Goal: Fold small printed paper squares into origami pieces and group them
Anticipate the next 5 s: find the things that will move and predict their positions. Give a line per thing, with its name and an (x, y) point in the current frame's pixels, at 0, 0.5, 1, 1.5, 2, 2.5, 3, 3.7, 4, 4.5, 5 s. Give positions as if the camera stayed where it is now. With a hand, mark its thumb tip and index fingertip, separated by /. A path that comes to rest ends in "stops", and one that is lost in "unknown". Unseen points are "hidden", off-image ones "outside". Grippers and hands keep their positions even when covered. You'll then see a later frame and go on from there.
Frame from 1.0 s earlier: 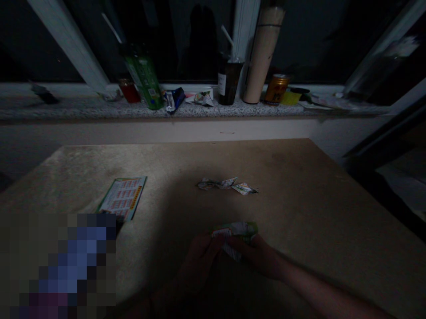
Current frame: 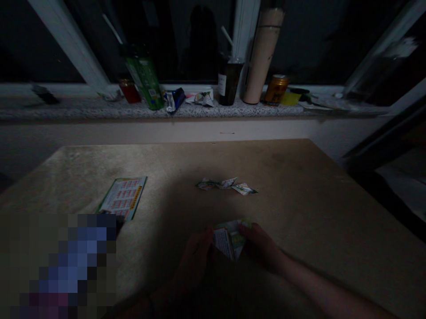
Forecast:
folded printed paper: (231, 238) (230, 237) (226, 240) (227, 244) (228, 248) (229, 252) (228, 250) (228, 237) (224, 237) stops
left hand: (215, 225)/(211, 256) (217, 230)/(217, 249) (231, 241)/(230, 238) (221, 236)/(231, 249) (221, 241)/(220, 264) (224, 247)/(214, 271) (219, 231)/(217, 264) (216, 234)/(219, 234) (214, 231)/(216, 228) (223, 230)/(226, 233) (215, 222)/(217, 235)
right hand: (238, 226)/(233, 237) (236, 221)/(237, 248) (231, 237)/(222, 244) (232, 239)/(220, 239) (231, 243)/(218, 239) (229, 246)/(219, 245) (228, 243)/(219, 242) (234, 223)/(224, 227) (233, 224)/(223, 224) (233, 226)/(224, 234) (235, 221)/(239, 243)

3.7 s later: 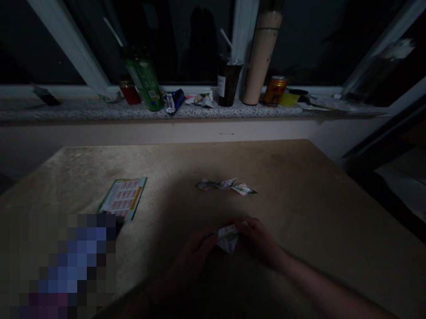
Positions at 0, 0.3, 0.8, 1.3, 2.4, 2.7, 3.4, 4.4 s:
left hand: (216, 234)/(219, 235) (213, 231)/(216, 228) (223, 231)/(225, 233) (214, 222)/(217, 235) (216, 227)/(222, 255) (219, 228)/(224, 257) (221, 232)/(220, 260) (224, 234)/(225, 241)
right hand: (234, 223)/(224, 227) (232, 224)/(223, 224) (232, 226)/(224, 234) (235, 221)/(239, 243) (234, 234)/(231, 246) (234, 232)/(231, 241) (228, 235)/(230, 243) (229, 232)/(228, 246)

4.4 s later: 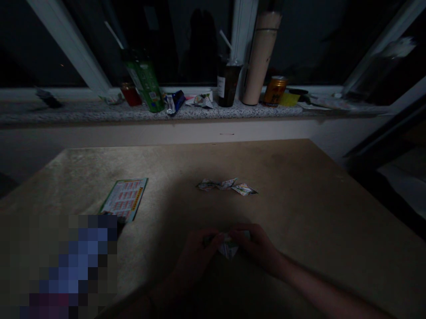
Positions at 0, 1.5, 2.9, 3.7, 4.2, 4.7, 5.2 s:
folded printed paper: (229, 244) (228, 237) (232, 243) (229, 238) (226, 234) (226, 231) (226, 228)
left hand: (224, 234)/(226, 241) (212, 225)/(216, 237) (224, 234)/(227, 241) (223, 234)/(226, 236) (218, 231)/(220, 232) (212, 223)/(219, 226) (202, 217)/(214, 225)
right hand: (230, 232)/(229, 246) (238, 221)/(242, 240) (232, 235)/(232, 242) (230, 229)/(230, 237) (233, 226)/(233, 236) (238, 219)/(242, 234) (242, 217)/(236, 227)

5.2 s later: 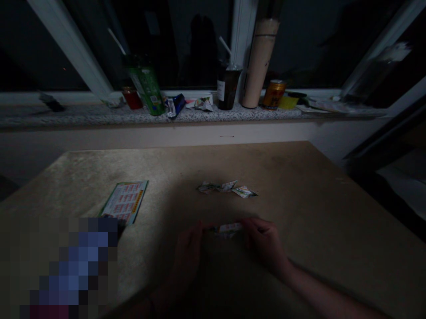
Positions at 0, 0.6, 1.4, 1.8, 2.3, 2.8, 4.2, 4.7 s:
folded printed paper: (226, 230) (225, 220) (219, 229) (217, 228) (217, 227) (217, 229) (219, 233) (220, 237)
left hand: (202, 220)/(214, 228) (210, 223)/(214, 211) (223, 235)/(223, 244) (220, 233)/(221, 243) (219, 230)/(222, 244) (220, 233)/(221, 245) (223, 239)/(221, 252) (224, 245)/(223, 256)
right hand: (242, 219)/(237, 230) (241, 225)/(236, 222) (236, 231)/(231, 229) (231, 233)/(231, 237) (234, 232)/(236, 246) (237, 230)/(234, 250) (231, 245)/(242, 258) (232, 248)/(246, 264)

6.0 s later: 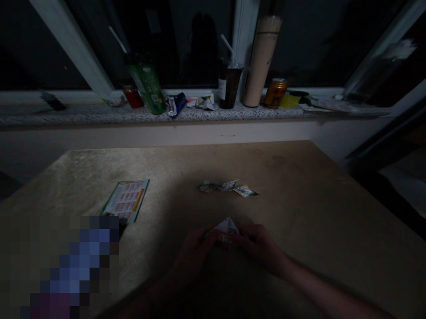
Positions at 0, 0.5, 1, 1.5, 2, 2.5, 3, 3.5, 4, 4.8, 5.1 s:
folded printed paper: (226, 229) (229, 228) (230, 228) (236, 240) (234, 238) (233, 242) (230, 239) (230, 240) (230, 235) (234, 230) (237, 220)
left hand: (218, 229)/(226, 241) (216, 227)/(223, 241) (215, 226)/(222, 246) (223, 233)/(221, 255) (220, 230)/(218, 248) (215, 226)/(215, 247) (211, 223)/(214, 251) (212, 227)/(214, 246) (213, 231)/(218, 238) (218, 232)/(222, 243) (221, 222)/(225, 232)
right hand: (231, 237)/(250, 248) (232, 237)/(246, 251) (233, 237)/(240, 255) (228, 238)/(222, 236) (224, 232)/(219, 230) (225, 235)/(222, 238) (224, 233)/(217, 230) (223, 233)/(217, 233) (225, 232)/(223, 224) (224, 228)/(225, 233) (226, 218)/(228, 223)

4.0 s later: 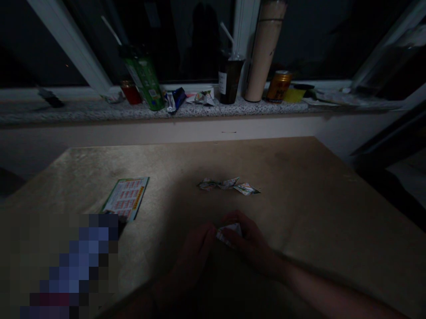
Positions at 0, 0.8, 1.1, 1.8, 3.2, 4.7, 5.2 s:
folded printed paper: (230, 234) (234, 229) (237, 219) (226, 214) (224, 209) (227, 211) (229, 213)
left hand: (213, 230)/(218, 237) (218, 231)/(222, 242) (221, 221)/(224, 231) (213, 215)/(214, 233) (211, 212)/(214, 230) (224, 224)/(226, 224) (228, 225)/(229, 233)
right hand: (225, 231)/(223, 223) (224, 227)/(225, 232) (226, 217)/(227, 222) (232, 209)/(236, 223) (238, 206)/(243, 222) (242, 206)/(245, 209) (239, 214)/(240, 209)

